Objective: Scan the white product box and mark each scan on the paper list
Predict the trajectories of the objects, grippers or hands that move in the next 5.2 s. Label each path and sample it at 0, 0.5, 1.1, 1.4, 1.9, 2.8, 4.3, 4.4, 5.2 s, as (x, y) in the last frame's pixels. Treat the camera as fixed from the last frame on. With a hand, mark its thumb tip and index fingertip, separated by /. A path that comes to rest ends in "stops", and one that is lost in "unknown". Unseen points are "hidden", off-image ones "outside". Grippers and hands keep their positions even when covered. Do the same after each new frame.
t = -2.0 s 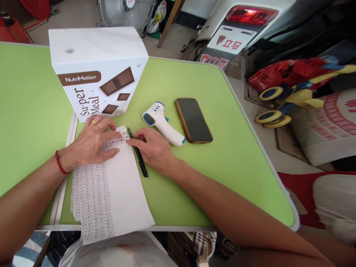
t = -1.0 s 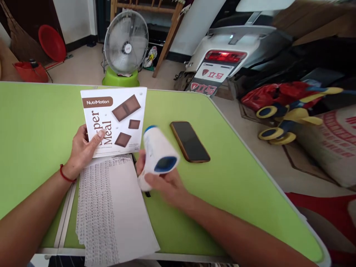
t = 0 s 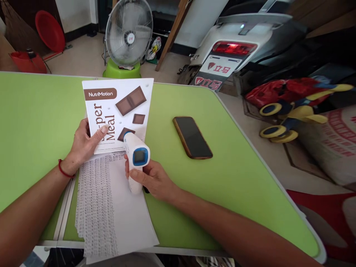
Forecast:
white NutriMotion product box: (117, 116) (116, 115) (116, 115) (116, 115) (109, 104) stops
white and blue handheld scanner: (136, 161) (136, 161) (136, 161) (138, 160) (157, 134) (163, 140) stops
black pen: (146, 190) (146, 190) (146, 190) (146, 190) (146, 190) (141, 145) (163, 163) stops
left hand: (108, 126)/(100, 120) (108, 126)/(100, 120) (108, 126)/(100, 120) (108, 126)/(99, 120) (104, 125)/(95, 111) (124, 166)/(127, 157) (125, 168)/(129, 154) stops
right hand: (130, 171)/(126, 168) (130, 172)/(126, 167) (130, 172)/(125, 166) (132, 172)/(129, 168) (152, 143)/(156, 135) (150, 155)/(137, 147) (138, 160)/(139, 162) stops

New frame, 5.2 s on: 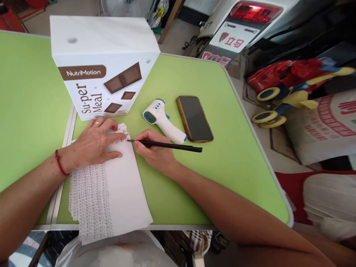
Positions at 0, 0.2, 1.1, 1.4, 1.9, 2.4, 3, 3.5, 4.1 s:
white NutriMotion product box: (103, 67) (103, 67) (103, 67) (103, 67) (103, 67) (103, 67) (103, 67) (103, 67) (100, 74)
white and blue handheld scanner: (163, 121) (163, 121) (163, 121) (163, 121) (163, 121) (163, 121) (163, 121) (163, 121) (157, 114)
black pen: (165, 145) (166, 145) (167, 145) (169, 143) (166, 144) (169, 142) (168, 143) (147, 150) (146, 173)
left hand: (120, 152)/(125, 137) (120, 152)/(125, 137) (119, 153)/(124, 137) (119, 152)/(124, 137) (119, 152)/(124, 137) (119, 152)/(125, 137) (119, 152)/(125, 137) (121, 152)/(124, 137) (97, 108)/(71, 75)
right hand: (135, 143)/(136, 145) (135, 143)/(136, 146) (137, 143)/(138, 146) (138, 142)/(140, 145) (138, 142)/(139, 144) (139, 141)/(140, 143) (139, 142)/(141, 146) (142, 135)/(131, 134) (153, 127)/(152, 114)

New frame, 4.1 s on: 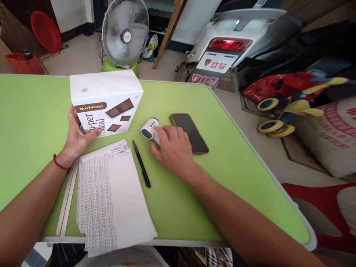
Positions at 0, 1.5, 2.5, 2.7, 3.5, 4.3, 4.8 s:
white NutriMotion product box: (106, 103) (119, 111) (119, 112) (119, 111) (107, 102) stops
white and blue handheld scanner: (154, 132) (136, 154) (136, 154) (136, 154) (161, 131) (162, 137) (162, 137)
black pen: (142, 164) (142, 164) (142, 164) (142, 164) (142, 164) (166, 142) (158, 152)
stack of handwritten paper lists: (113, 198) (113, 198) (113, 198) (113, 198) (113, 198) (131, 189) (133, 191)
left hand: (103, 129)/(83, 104) (110, 131)/(106, 123) (110, 132)/(105, 123) (112, 132)/(105, 122) (99, 136)/(86, 127) (115, 152)/(109, 148) (120, 152)/(120, 151)
right hand: (153, 142)/(151, 131) (126, 166)/(126, 160) (126, 166)/(125, 159) (127, 166)/(127, 159) (156, 138)/(162, 131) (161, 143)/(158, 128) (133, 153)/(131, 153)

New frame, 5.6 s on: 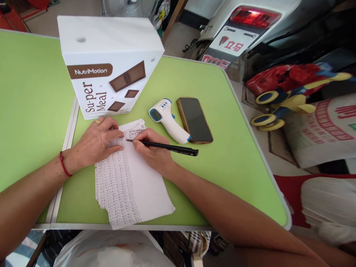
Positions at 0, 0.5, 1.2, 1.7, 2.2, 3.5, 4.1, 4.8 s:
white NutriMotion product box: (109, 66) (109, 66) (109, 66) (109, 66) (109, 66) (109, 66) (109, 66) (107, 85)
white and blue handheld scanner: (169, 120) (169, 120) (169, 120) (169, 120) (169, 120) (169, 120) (163, 115) (152, 136)
black pen: (163, 146) (163, 146) (163, 146) (163, 146) (166, 146) (147, 155) (151, 175) (151, 175)
stack of handwritten paper lists: (131, 177) (131, 177) (131, 177) (131, 177) (131, 177) (119, 179) (122, 183) (122, 183)
left hand: (120, 146)/(123, 137) (120, 146)/(123, 138) (120, 145)/(123, 138) (120, 145)/(123, 138) (120, 146)/(123, 138) (111, 146)/(114, 139) (104, 108)/(68, 72) (103, 108)/(90, 97)
right hand: (135, 141)/(138, 146) (135, 142)/(138, 147) (136, 142)/(140, 147) (136, 142)/(139, 146) (137, 140)/(141, 145) (140, 140)/(130, 139) (162, 127)/(165, 115) (137, 149)/(138, 145)

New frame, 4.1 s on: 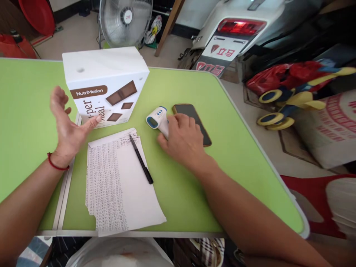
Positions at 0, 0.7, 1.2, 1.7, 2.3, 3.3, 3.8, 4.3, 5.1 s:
white NutriMotion product box: (105, 87) (107, 100) (112, 103) (112, 103) (112, 103) (113, 103) (109, 94) (107, 85) (107, 85)
white and blue handheld scanner: (161, 122) (146, 144) (137, 147) (136, 148) (136, 148) (137, 147) (151, 126) (157, 121) (161, 127)
black pen: (141, 159) (141, 159) (141, 159) (141, 159) (141, 159) (141, 159) (141, 159) (141, 159) (151, 160)
left hand: (105, 121)/(73, 92) (103, 120)/(93, 110) (106, 122)/(97, 112) (106, 122)/(97, 114) (107, 123)/(97, 113) (106, 124)/(97, 113) (101, 120)/(90, 105) (91, 114)/(73, 94) (123, 161)/(126, 141)
right hand: (161, 133)/(163, 122) (136, 156)/(137, 152) (129, 157)/(128, 157) (129, 156)/(129, 159) (130, 156)/(128, 159) (130, 155)/(128, 157) (141, 134)/(143, 132) (154, 130)/(161, 125) (144, 144)/(133, 138)

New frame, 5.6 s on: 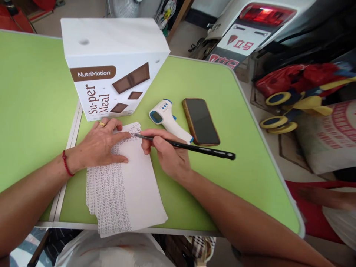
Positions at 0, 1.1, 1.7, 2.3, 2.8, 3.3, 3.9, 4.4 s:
black pen: (186, 146) (166, 152) (167, 151) (169, 150) (168, 151) (169, 149) (169, 149) (154, 157)
right hand: (154, 137)/(143, 136) (136, 148)/(139, 152) (137, 147)/(140, 151) (138, 146)/(142, 151) (138, 147)/(141, 151) (138, 145)/(142, 150) (138, 147)/(142, 151) (142, 140)/(132, 138)

